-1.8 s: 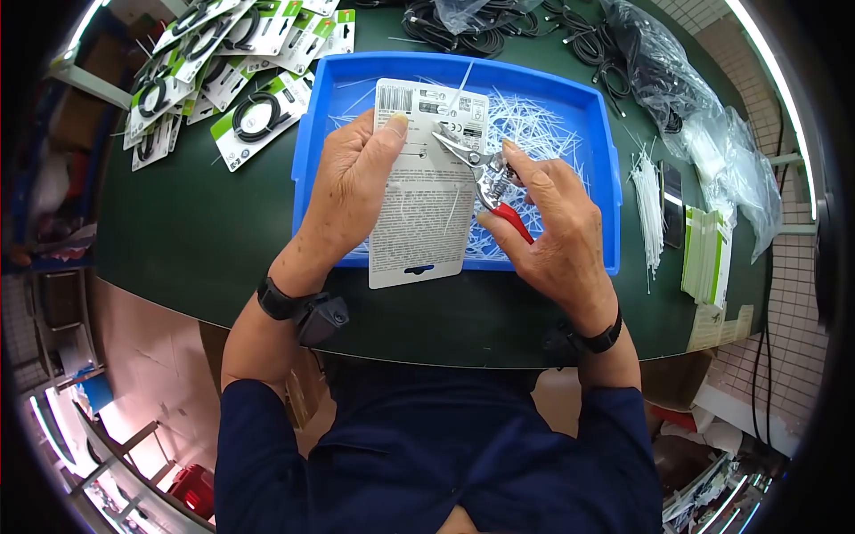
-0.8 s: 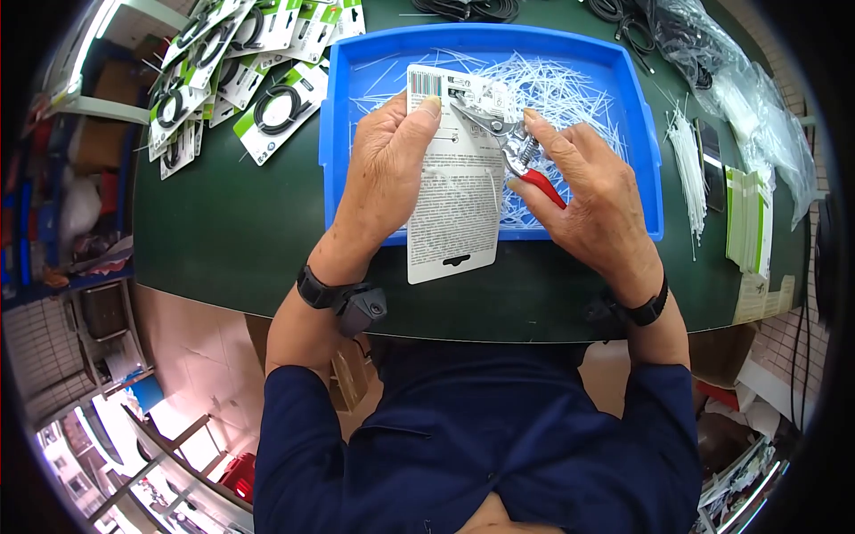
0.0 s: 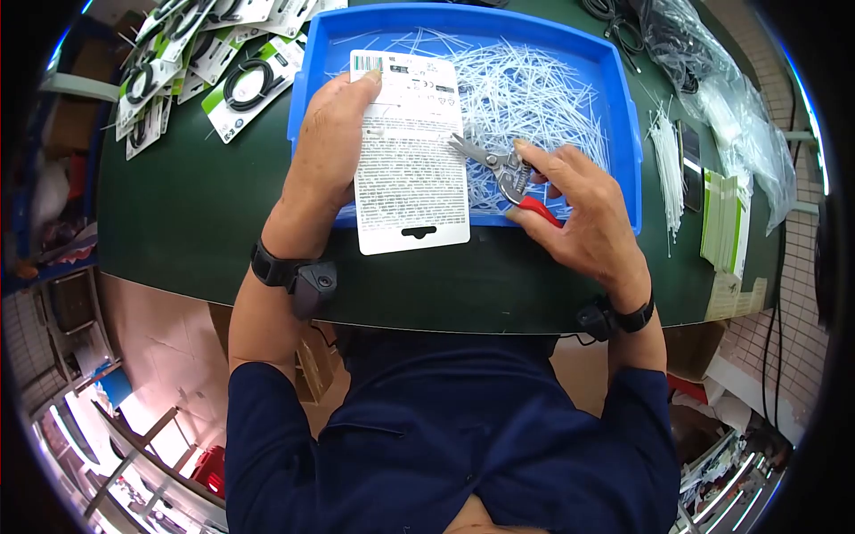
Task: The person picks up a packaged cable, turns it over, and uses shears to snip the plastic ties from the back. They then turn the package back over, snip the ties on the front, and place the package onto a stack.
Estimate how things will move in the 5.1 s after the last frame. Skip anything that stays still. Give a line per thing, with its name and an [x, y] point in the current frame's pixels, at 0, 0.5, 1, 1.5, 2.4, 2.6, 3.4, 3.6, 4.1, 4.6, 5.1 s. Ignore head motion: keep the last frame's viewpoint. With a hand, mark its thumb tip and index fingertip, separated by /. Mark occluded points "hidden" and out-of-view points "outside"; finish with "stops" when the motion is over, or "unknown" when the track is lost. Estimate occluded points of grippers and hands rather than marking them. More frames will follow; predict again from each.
red-handled shears: [509, 178] [500, 158] [467, 184] [448, 179] [587, 65] [500, 69] [433, 148] [444, 152] [511, 118] [597, 91] [629, 124]
black cable on green-white card: [409, 151] [402, 133] [395, 135] [397, 133] [377, 33] [262, 96] [307, 130] [310, 131] [341, 122] [474, 141] [244, 180]
left hand: [372, 74]/[399, 80] [352, 68]/[385, 63] [349, 68]/[383, 55] [351, 74]/[383, 57] [328, 15]/outside [257, 9]/[300, 9] [310, 19]/[352, 71] [310, 20]/[350, 74] [290, 2]/[363, 59] outside/[443, 88] [148, 119]/[188, 151]
right hand: [523, 209]/[520, 140] [509, 197]/[512, 123] [482, 222]/[481, 148] [466, 219]/[463, 144] [562, 131]/[592, 33] [508, 148]/[514, 28] [472, 212]/[452, 97] [480, 212]/[462, 100] [493, 173]/[506, 95] [501, 150]/[530, 94] [522, 184]/[541, 135]

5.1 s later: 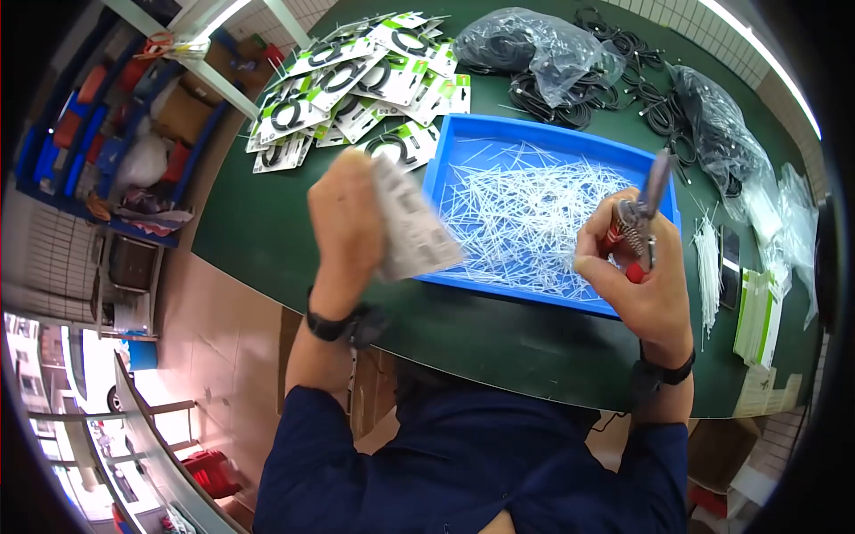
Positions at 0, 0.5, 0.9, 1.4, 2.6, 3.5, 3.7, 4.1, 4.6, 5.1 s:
red-handled shears: [639, 224] [584, 204] [598, 204] [583, 208] [577, 228] [566, 253] [562, 252] [561, 254] stops
black cable on green-white card: [395, 147] [395, 147] [395, 147] [385, 151] [520, 180] [524, 201] [529, 203] [531, 203] stops
left hand: [356, 157]/[367, 190] [241, 260]/[251, 265] [397, 177]/[377, 142] [371, 179]/[364, 149] [509, 174]/[520, 157] [520, 169]/[534, 171] [525, 172]/[541, 175] [527, 172]/[542, 174] [528, 176]/[545, 179] [530, 179]/[545, 182]
right hand: [576, 258]/[590, 232] [559, 240]/[576, 188] [571, 239]/[590, 204] [567, 247]/[579, 188] [575, 269]/[600, 208] [569, 286]/[583, 230] [565, 289]/[577, 230] [564, 291]/[577, 230] [560, 290]/[573, 231] [556, 289]/[569, 233]

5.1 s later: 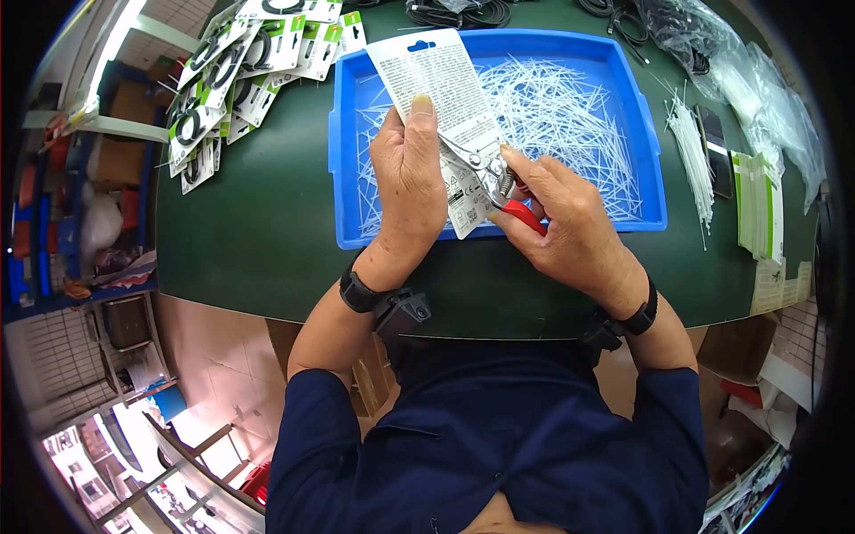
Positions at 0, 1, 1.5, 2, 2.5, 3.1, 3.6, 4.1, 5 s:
red-handled shears: [492, 176] [492, 180] [495, 183] [500, 187] [565, 133] [444, 198] [434, 211] [440, 214] [485, 166]
black cable on green-white card: [441, 131] [386, 112] [395, 119] [399, 114] [361, 71] [266, 163] [277, 167] [275, 176] [319, 178]
left hand: [419, 97]/[451, 93] [338, 88]/[366, 74] [338, 97]/[376, 81] [356, 94]/[381, 77] [323, 67]/[342, 66] [290, 78]/[302, 136] [297, 83]/[318, 148] [284, 87]/[321, 160] [315, 106]/[340, 141]
right hand: [506, 218]/[501, 148] [508, 220]/[505, 147] [513, 218]/[507, 147] [513, 220]/[510, 150] [556, 178]/[563, 101] [481, 236]/[445, 162] [468, 249]/[439, 181] [478, 246]/[445, 178] [465, 202]/[459, 149]

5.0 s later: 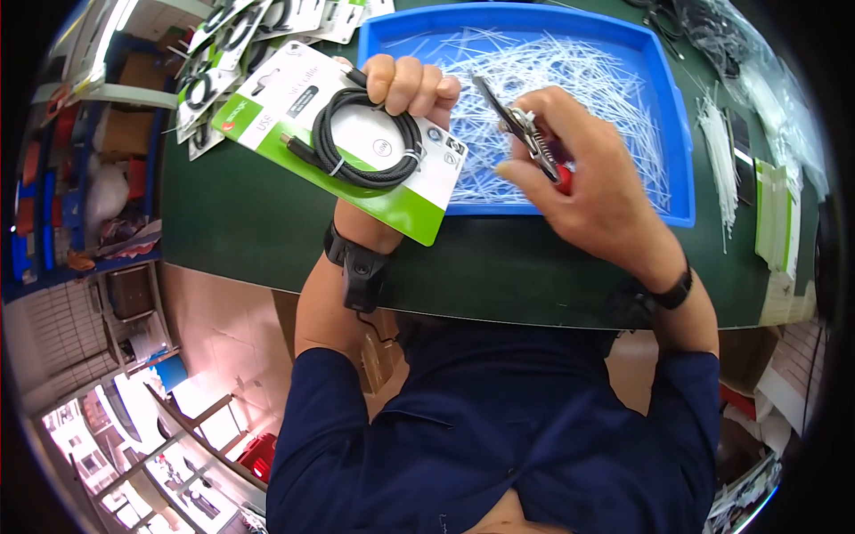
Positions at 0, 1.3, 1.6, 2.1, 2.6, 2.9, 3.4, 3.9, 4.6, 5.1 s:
red-handled shears: [530, 139] [561, 126] [561, 112] [576, 107] [567, 109] [559, 109] [539, 112] [550, 110] [533, 123] [520, 141]
black cable on green-white card: [345, 139] [252, 225] [232, 255] [256, 321] hidden hidden hidden hidden hidden hidden
black cable on green-white card: [241, 30] [241, 30] [241, 30] [241, 30] [241, 30] [246, 28] [242, 77] [416, 69] [439, 95] [442, 113]
left hand: [345, 60]/[372, 99] [234, 148]/[254, 194] [212, 180]/[240, 231] [174, 332]/[183, 316] [229, 64]/[210, 61] [265, 40]/[246, 31] [255, 84]/[242, 87] [371, 47]/[396, 30] [413, 80]/[427, 55] [414, 77]/[437, 68]
right hand: [505, 176]/[505, 118] [527, 151]/[533, 129] [538, 138]/[542, 118] [549, 132]/[547, 91] [547, 141]/[549, 81] [548, 150]/[552, 101] [538, 154]/[535, 82] [559, 165]/[563, 77] [548, 171]/[551, 87] [533, 184]/[535, 113]

